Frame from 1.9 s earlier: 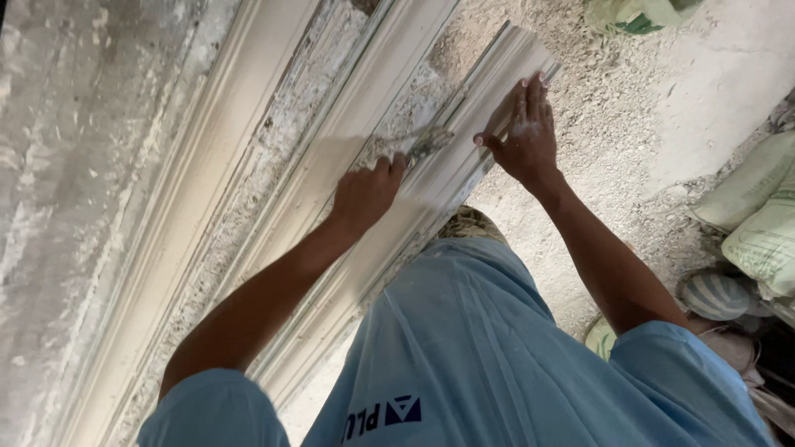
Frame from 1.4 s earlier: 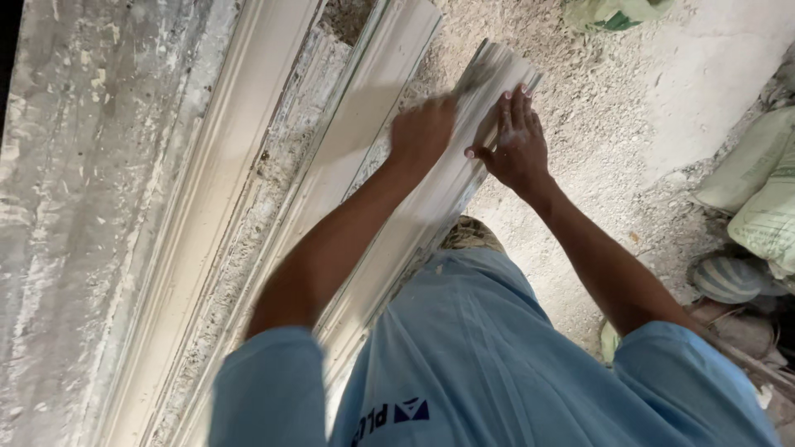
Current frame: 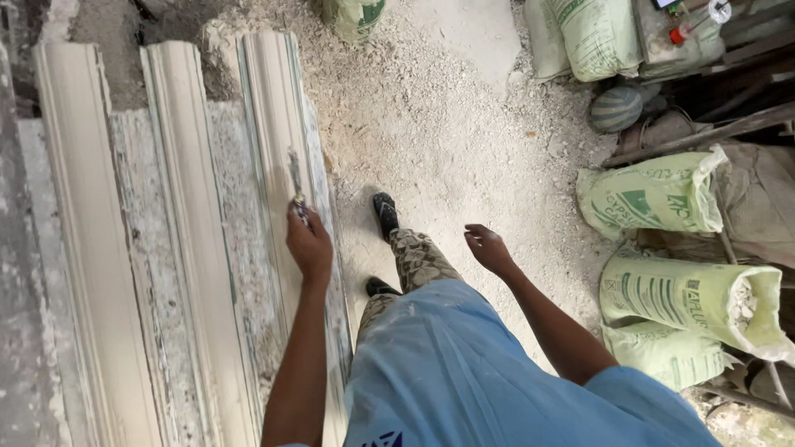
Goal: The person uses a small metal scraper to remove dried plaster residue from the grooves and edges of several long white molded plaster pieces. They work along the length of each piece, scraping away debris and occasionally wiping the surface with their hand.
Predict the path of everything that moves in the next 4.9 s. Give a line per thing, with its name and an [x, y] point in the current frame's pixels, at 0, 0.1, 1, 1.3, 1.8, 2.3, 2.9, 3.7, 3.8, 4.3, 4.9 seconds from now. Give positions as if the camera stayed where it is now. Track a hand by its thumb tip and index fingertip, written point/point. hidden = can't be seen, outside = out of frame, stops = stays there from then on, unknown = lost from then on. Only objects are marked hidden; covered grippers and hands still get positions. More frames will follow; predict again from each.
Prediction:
small metal scraper: [298, 196] [331, 245] outside outside outside outside outside outside outside outside outside
left hand: [311, 207]/[299, 196] [341, 252]/[330, 243] outside outside outside outside outside outside outside outside outside
right hand: [462, 231]/[461, 221] [482, 260]/[474, 249] [469, 424]/[456, 419] outside outside outside outside outside outside outside outside

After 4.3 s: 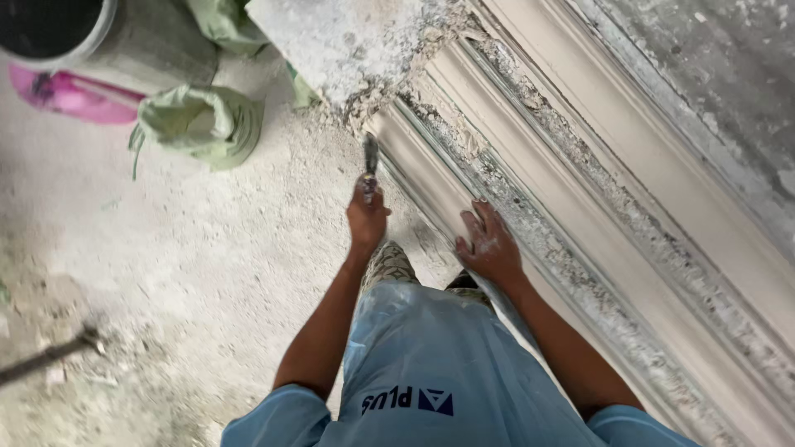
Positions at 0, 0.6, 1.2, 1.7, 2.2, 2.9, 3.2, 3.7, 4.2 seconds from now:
small metal scraper: [370, 171] [391, 168] [380, 159] [412, 198] [499, 296] [627, 440] [592, 397] outside outside
left hand: [381, 193]/[371, 178] [363, 160]/[385, 165] [355, 160]/[373, 164] [386, 194]/[403, 200] [479, 298]/[488, 299] [606, 439]/[605, 434] [564, 394]/[579, 394] outside outside
right hand: [460, 240]/[466, 214] [494, 287]/[520, 275] [504, 337]/[547, 336] [504, 342]/[544, 335] [510, 354]/[546, 351] outside outside outside outside

